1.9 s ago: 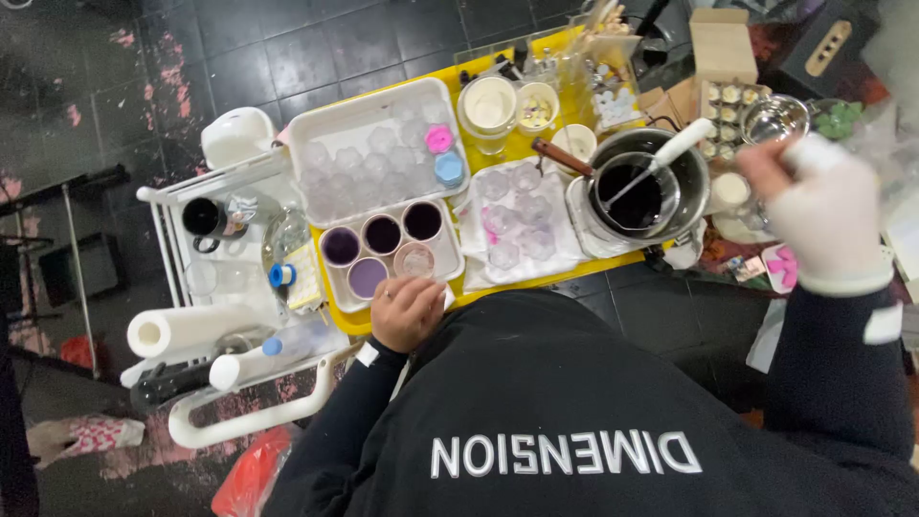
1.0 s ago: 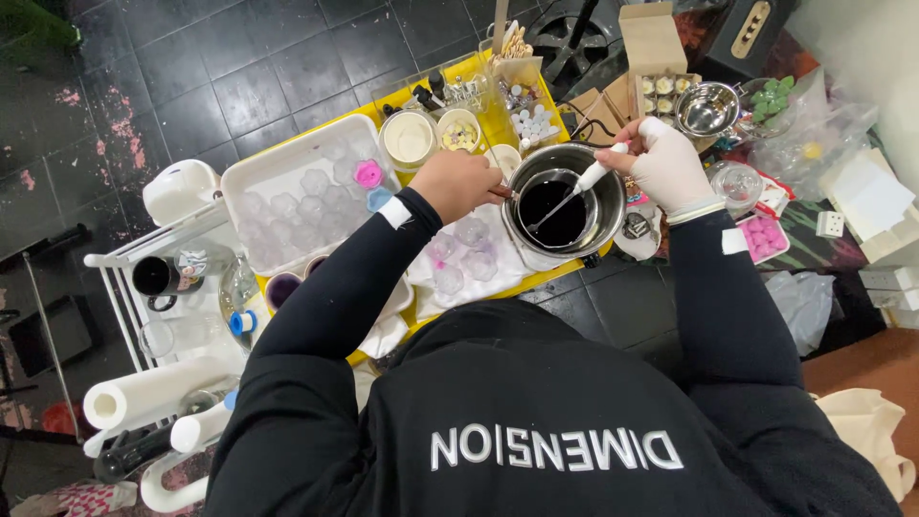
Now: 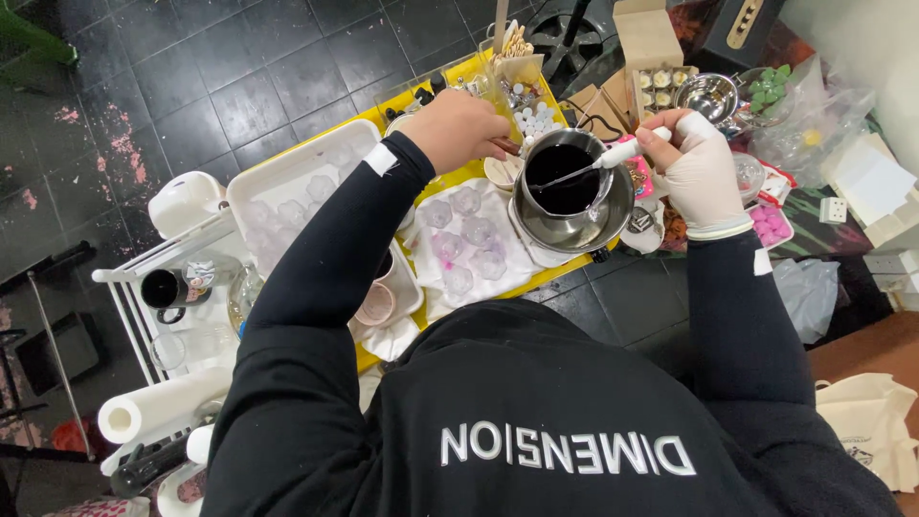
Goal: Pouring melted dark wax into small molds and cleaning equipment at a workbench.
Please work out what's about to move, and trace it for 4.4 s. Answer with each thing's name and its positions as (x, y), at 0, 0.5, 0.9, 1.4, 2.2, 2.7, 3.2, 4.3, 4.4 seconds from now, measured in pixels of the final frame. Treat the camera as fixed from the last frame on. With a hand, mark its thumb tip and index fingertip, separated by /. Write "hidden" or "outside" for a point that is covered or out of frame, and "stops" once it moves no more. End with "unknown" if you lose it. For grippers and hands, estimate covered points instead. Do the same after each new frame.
small steel pouring pot with wooden handle: (563, 177) (556, 179) (556, 170) (539, 147) (564, 138) (553, 157) (523, 136) (538, 161) (533, 156)
white-handled metal stirrer: (600, 162) (592, 167) (591, 162) (578, 146) (611, 140) (594, 164) (567, 144) (591, 173) (586, 167)
left hand: (504, 158)/(491, 140) (503, 154)/(498, 137) (502, 140)/(504, 121) (480, 117)/(487, 104) (498, 113)/(497, 101) (493, 136)/(494, 124) (466, 113)/(463, 104) (479, 152)/(473, 144) (473, 148)/(464, 140)
right hand: (642, 134)/(645, 131) (633, 142)/(635, 143) (637, 144)/(639, 142) (619, 134)/(626, 131) (665, 130)/(674, 128) (640, 160)/(646, 154) (603, 146)/(611, 143) (629, 172)/(632, 161) (625, 169)/(627, 154)

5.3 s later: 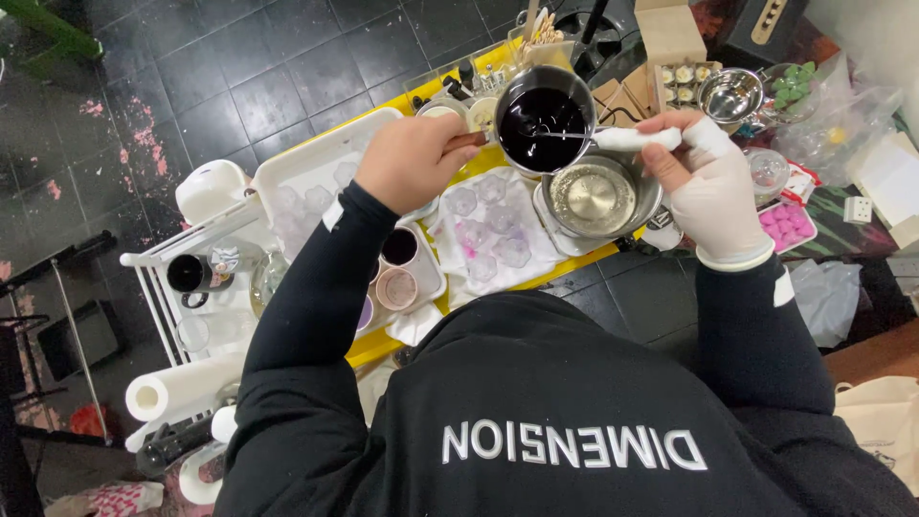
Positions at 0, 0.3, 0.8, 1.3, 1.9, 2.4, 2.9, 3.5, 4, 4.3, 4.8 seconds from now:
small steel pouring pot with wooden handle: (544, 122) (506, 161) (483, 211) (482, 208) (492, 209) stops
white-handled metal stirrer: (603, 138) (561, 190) (521, 211) (521, 221) (538, 208) (542, 216) stops
left hand: (476, 151)/(456, 148) (448, 203)/(432, 200) (436, 258)/(428, 250) (441, 251)/(435, 239) (451, 250)/(442, 242) (458, 254)/(451, 247) stops
right hand: (645, 147)/(642, 130) (585, 198)/(591, 188) (523, 226)/(523, 210) (523, 233)/(524, 221) (553, 220)/(549, 205) (555, 230)/(555, 216) stops

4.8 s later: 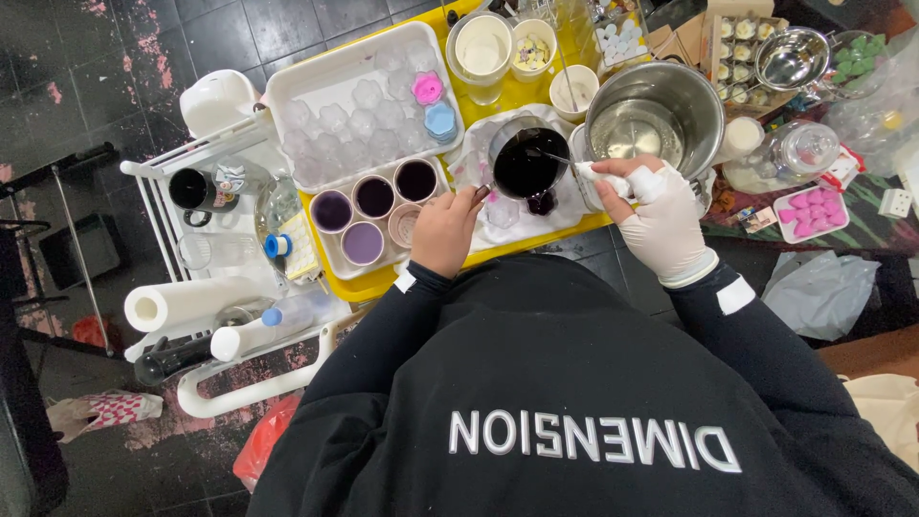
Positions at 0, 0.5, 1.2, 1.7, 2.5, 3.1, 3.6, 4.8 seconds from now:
small steel pouring pot with wooden handle: (527, 159) (529, 161) (492, 169) (496, 169) (499, 168) (499, 169) (499, 168) (522, 125)
white-handled metal stirrer: (583, 168) (581, 168) (555, 175) (546, 183) (548, 179) (548, 180) (547, 179) (577, 133)
left hand: (481, 206)/(475, 191) (482, 204)/(476, 194) (448, 211)/(442, 202) (449, 214)/(444, 203) (449, 215)/(444, 199) (449, 217)/(445, 198) (451, 216)/(445, 199) (474, 174)/(470, 159)
right hand: (596, 187)/(597, 173) (596, 186)/(597, 171) (567, 192)/(569, 176) (561, 198)/(559, 184) (562, 196)/(562, 180) (562, 197)/(561, 180) (561, 195)/(559, 179) (581, 150)/(587, 130)

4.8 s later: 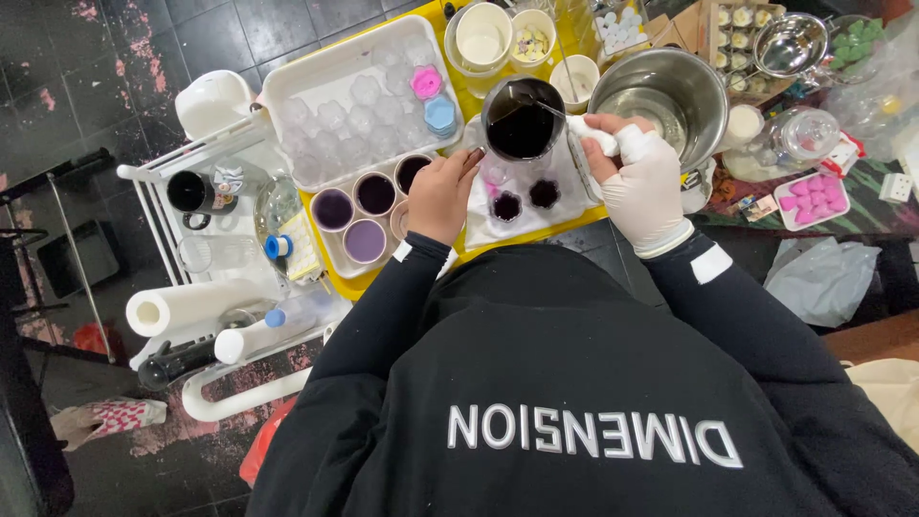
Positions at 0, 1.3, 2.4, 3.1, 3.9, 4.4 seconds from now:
small steel pouring pot with wooden handle: (523, 119) (534, 108) (517, 105) (502, 129) (503, 123) (504, 120)
white-handled metal stirrer: (579, 125) (586, 128) (581, 129) (555, 148) stops
left hand: (475, 169)/(470, 154) (481, 161)/(477, 141) (465, 159)/(459, 140) (450, 173)/(447, 155) (444, 166)/(441, 149) (442, 162)/(441, 145)
right hand: (583, 142)/(589, 122) (592, 152)/(597, 130) (588, 151)/(592, 131) (562, 169)/(566, 149) stops

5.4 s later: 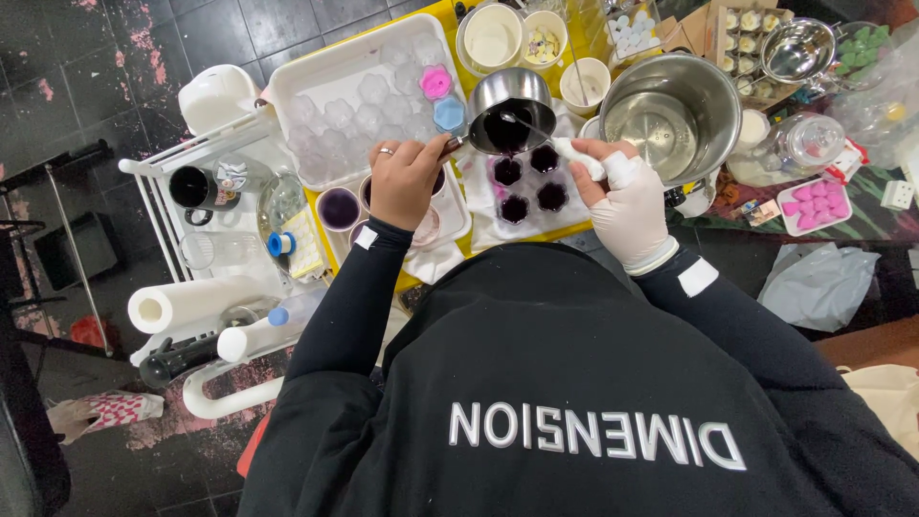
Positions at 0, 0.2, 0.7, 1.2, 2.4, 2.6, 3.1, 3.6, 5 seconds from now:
small steel pouring pot with wooden handle: (511, 113) (511, 119) (516, 130) (519, 153) (518, 159) (515, 156) (525, 94) (548, 84) (563, 165)
white-handled metal stirrer: (563, 146) (563, 148) (575, 144) (566, 166) (569, 176) (567, 171) (582, 131) (583, 123) (602, 172)
left hand: (444, 157)/(446, 137) (447, 158)/(448, 141) (455, 169)/(454, 154) (455, 194)/(459, 176) (449, 204)/(456, 183) (459, 199)/(457, 182) (474, 151)/(470, 130) (488, 137)/(487, 118) (514, 215)/(513, 203)
right hand: (572, 167)/(574, 147) (572, 169)/(576, 148) (584, 163)/(587, 143) (577, 186)/(579, 164) (581, 197)/(582, 176) (577, 191)/(580, 169) (584, 153)/(588, 126) (581, 144)/(584, 119) (594, 180)/(594, 172)

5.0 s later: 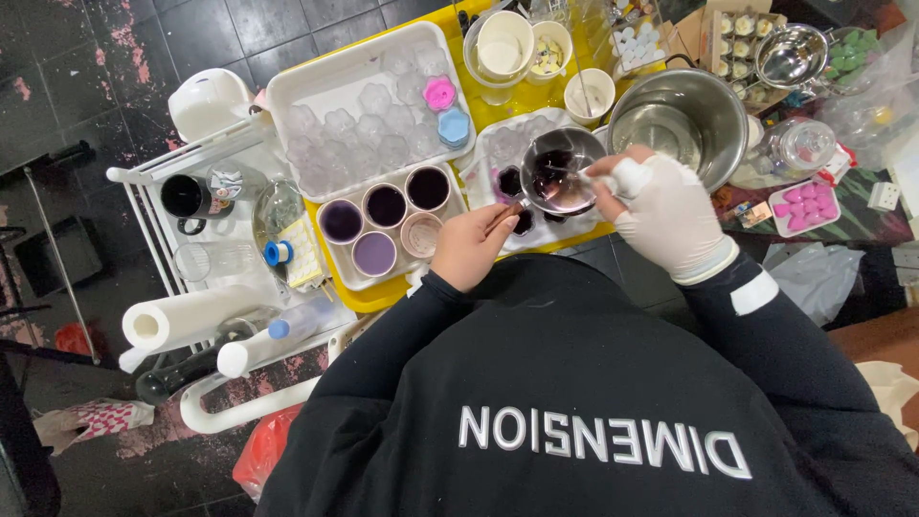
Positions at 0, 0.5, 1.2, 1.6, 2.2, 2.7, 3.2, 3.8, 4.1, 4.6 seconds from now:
small steel pouring pot with wooden handle: (563, 172) (555, 162) (538, 150) (528, 150) (527, 154) (522, 154) (512, 144) (533, 145) (546, 146) (558, 169)
white-handled metal stirrer: (603, 180) (588, 157) (556, 110) (534, 101) (528, 101) (522, 99) (526, 96) (561, 110) (593, 135) (601, 166)
left hand: (515, 221)/(513, 209) (514, 220)/(514, 212) (508, 202)/(517, 199) (503, 198)/(518, 200) (497, 194)/(514, 197) (494, 196)/(510, 200) (483, 190)/(502, 198) (493, 194)/(506, 198) (502, 199)/(505, 197) (511, 212)/(508, 199)
right hand: (595, 188)/(596, 179) (578, 170)/(583, 165) (546, 133)/(549, 118) (527, 131)/(535, 120) (518, 130)/(528, 117) (507, 125)/(516, 108) (506, 115)/(514, 104) (541, 123)/(546, 114) (588, 138)/(592, 125) (597, 181)/(595, 166)

